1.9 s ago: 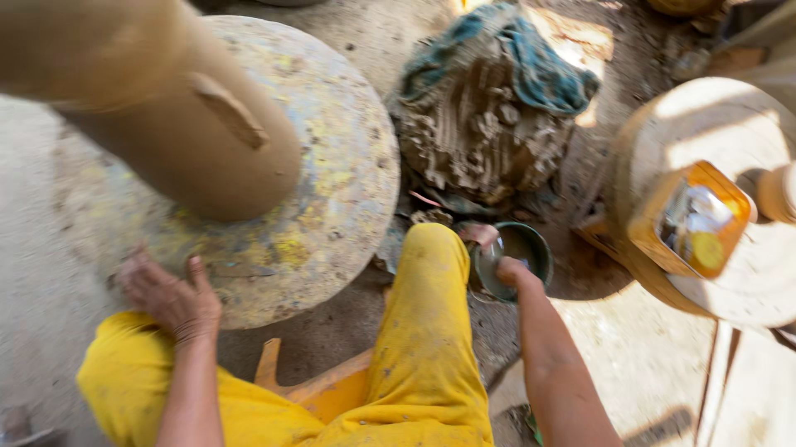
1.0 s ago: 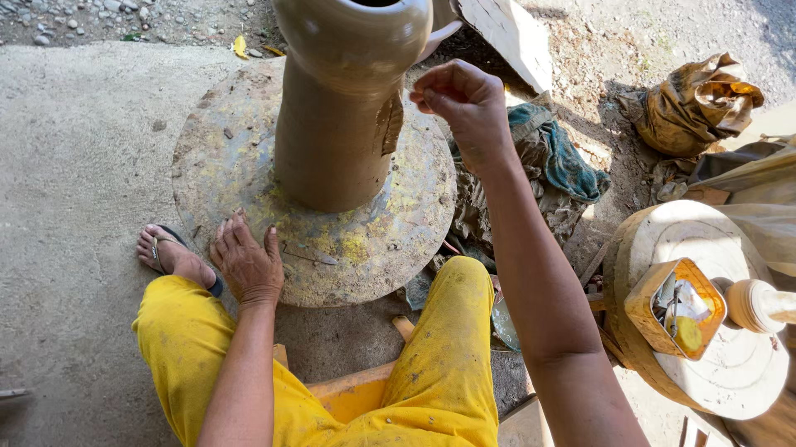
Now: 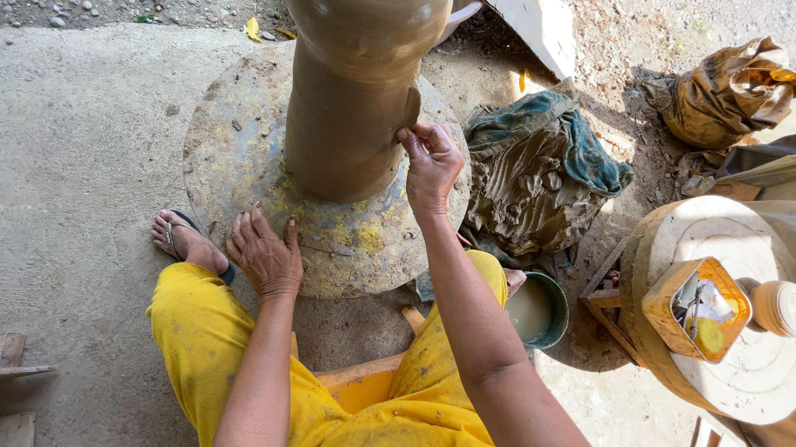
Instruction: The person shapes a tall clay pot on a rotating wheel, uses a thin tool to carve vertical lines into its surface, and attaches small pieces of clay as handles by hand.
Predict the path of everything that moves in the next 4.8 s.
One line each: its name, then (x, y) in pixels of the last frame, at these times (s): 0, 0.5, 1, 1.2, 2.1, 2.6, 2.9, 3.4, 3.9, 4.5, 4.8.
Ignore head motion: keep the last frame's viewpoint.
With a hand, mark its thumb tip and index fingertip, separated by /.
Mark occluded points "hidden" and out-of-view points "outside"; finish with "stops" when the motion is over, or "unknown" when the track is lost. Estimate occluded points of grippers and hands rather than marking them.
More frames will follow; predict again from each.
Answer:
left hand: (291, 218)/(256, 204) (299, 222)/(264, 210) (311, 226)/(278, 214) (313, 229)/(282, 214) (324, 231)/(292, 216) stops
right hand: (401, 133)/(406, 129) (407, 118)/(409, 118) (415, 103)/(416, 101) (405, 144)/(417, 120) (397, 132)/(427, 119) (391, 136)/(415, 124) (400, 137)/(423, 125) (425, 102)/(428, 97) (415, 122)/(419, 115) (406, 132)/(412, 126) (413, 134)/(437, 111)

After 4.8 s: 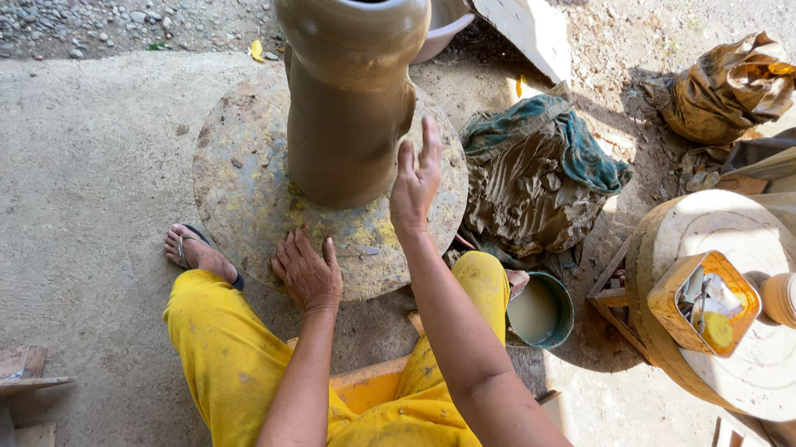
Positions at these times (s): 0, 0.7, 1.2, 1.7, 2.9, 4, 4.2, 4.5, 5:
left hand: (328, 238)/(299, 227) (326, 238)/(297, 226) (321, 237)/(292, 227) (302, 235)/(272, 221) (231, 250)/(221, 248) (231, 245)/(220, 248) (236, 246)/(223, 250) (240, 247)/(219, 253) (253, 262)/(231, 267)
right hand: (405, 141)/(427, 118) (391, 145)/(404, 141) (414, 101)/(414, 93) (387, 167)/(407, 144) (373, 131)/(426, 86) (358, 184)/(413, 85) (358, 154)/(435, 87) (358, 130)/(448, 53) (344, 184)/(408, 125)

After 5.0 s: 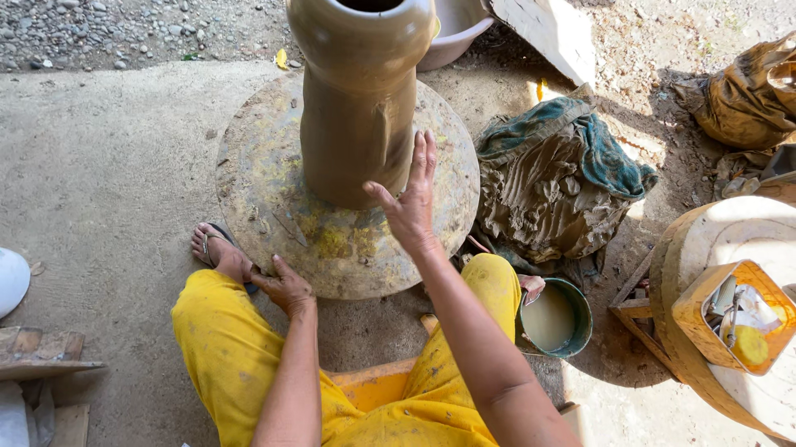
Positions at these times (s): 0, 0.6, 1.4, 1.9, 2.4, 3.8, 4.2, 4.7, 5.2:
left hand: (275, 258)/(255, 263) (321, 283)/(305, 300) (275, 246)/(238, 254) (286, 252)/(247, 263) (288, 255)/(249, 265) (288, 253)/(248, 262) (288, 254)/(250, 264) stops
right hand: (359, 184)/(422, 126) (359, 156)/(410, 147) (387, 115)/(427, 85) (434, 87)/(435, 73) (423, 127)/(425, 124) (411, 142)/(428, 128) (428, 92)/(430, 82) (428, 141)/(438, 120) (413, 143)/(422, 128)

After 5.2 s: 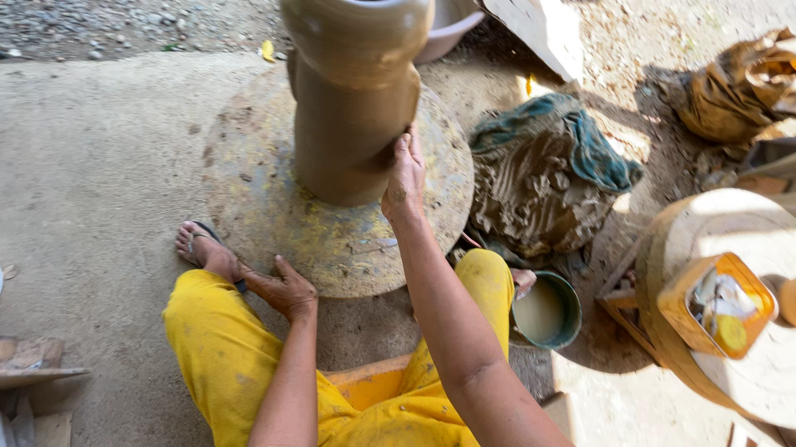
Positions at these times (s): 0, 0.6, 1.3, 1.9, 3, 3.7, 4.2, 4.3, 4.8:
round pottery wheel: (338, 179) (311, 181) (334, 176) stops
tall clay pot: (353, 94) (306, 106) (343, 92) (336, 93) (343, 96) stops
left hand: (277, 257)/(235, 267) (299, 287)/(265, 307) (414, 321)/(404, 298) (375, 290)/(370, 271) (279, 243)/(237, 241) (289, 251)/(248, 253) (294, 252)/(251, 252) stops
right hand: (403, 136)/(412, 120) (513, 302)/(518, 298) (537, 292)/(540, 290) (370, 111)/(360, 108) (390, 144)/(396, 140) (397, 113)/(402, 103) (400, 116)/(413, 82) (399, 121)/(413, 85) (385, 137)/(416, 107)

